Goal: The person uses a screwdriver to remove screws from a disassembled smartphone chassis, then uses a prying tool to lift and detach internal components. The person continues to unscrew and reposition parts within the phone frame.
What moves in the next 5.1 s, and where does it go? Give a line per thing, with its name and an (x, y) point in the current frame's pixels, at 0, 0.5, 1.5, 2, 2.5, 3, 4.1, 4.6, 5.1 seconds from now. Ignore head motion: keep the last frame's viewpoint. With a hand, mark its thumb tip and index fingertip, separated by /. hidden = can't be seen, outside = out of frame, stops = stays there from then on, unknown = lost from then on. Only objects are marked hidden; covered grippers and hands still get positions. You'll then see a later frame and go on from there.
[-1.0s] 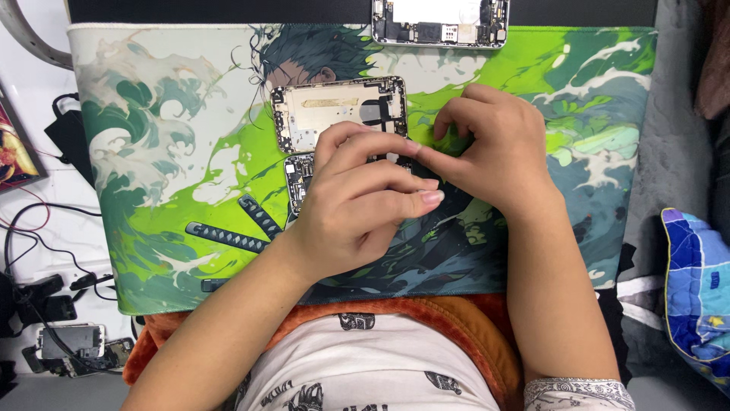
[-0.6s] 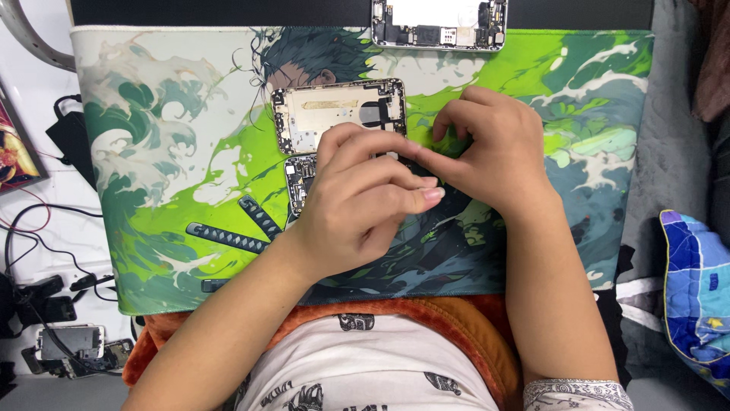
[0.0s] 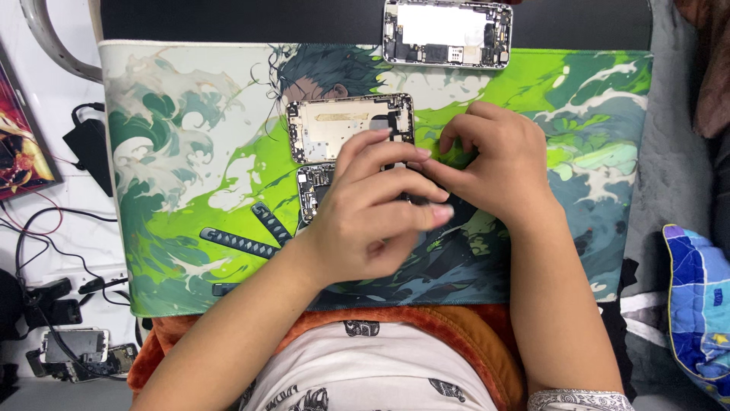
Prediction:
gray precision screwdriver: hidden (427, 213) (305, 96) (306, 101) (310, 100) (302, 105) (369, 145) stops
left hand: (424, 219)/(432, 223) (442, 234)/(438, 230) (322, 113)/(278, 69) (323, 117)/(288, 72) (328, 119)/(292, 78) (320, 121)/(285, 78) (380, 159)/(361, 119) stops
right hand: (426, 159)/(449, 149) (424, 160)/(449, 149) (417, 164)/(449, 152) (416, 165)/(449, 151) (417, 165)/(450, 151) (416, 164)/(449, 152) (389, 165)/(395, 154) stops

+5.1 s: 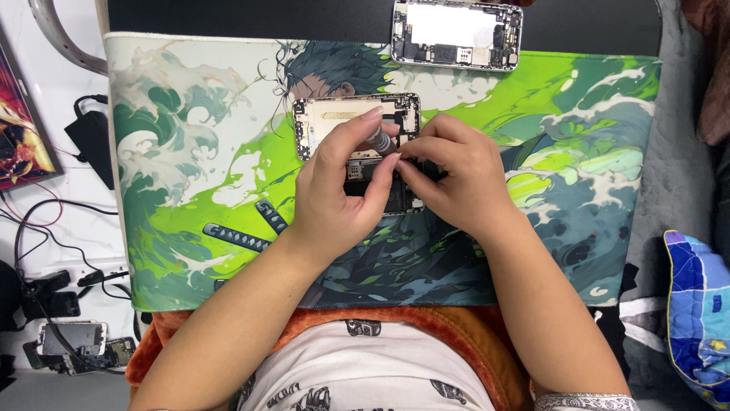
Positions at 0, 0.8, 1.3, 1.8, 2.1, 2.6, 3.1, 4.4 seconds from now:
gray precision screwdriver: (381, 139) (412, 181) (415, 178) (426, 222) (434, 222) (431, 212) (318, 98) (341, 100)
left hand: (394, 157)/(374, 113) (427, 198)/(421, 156) (426, 198)/(422, 150) (439, 242)/(446, 241) (447, 249)/(448, 249) (436, 235)/(458, 228) (337, 120)/(293, 77) (361, 120)/(320, 83)
right hand: (401, 165)/(404, 151) (429, 166)/(451, 146) (429, 168)/(449, 148) (426, 167)/(449, 147) (433, 163)/(451, 148) (431, 163)/(451, 148) (424, 165)/(449, 150) (418, 152)/(432, 135)

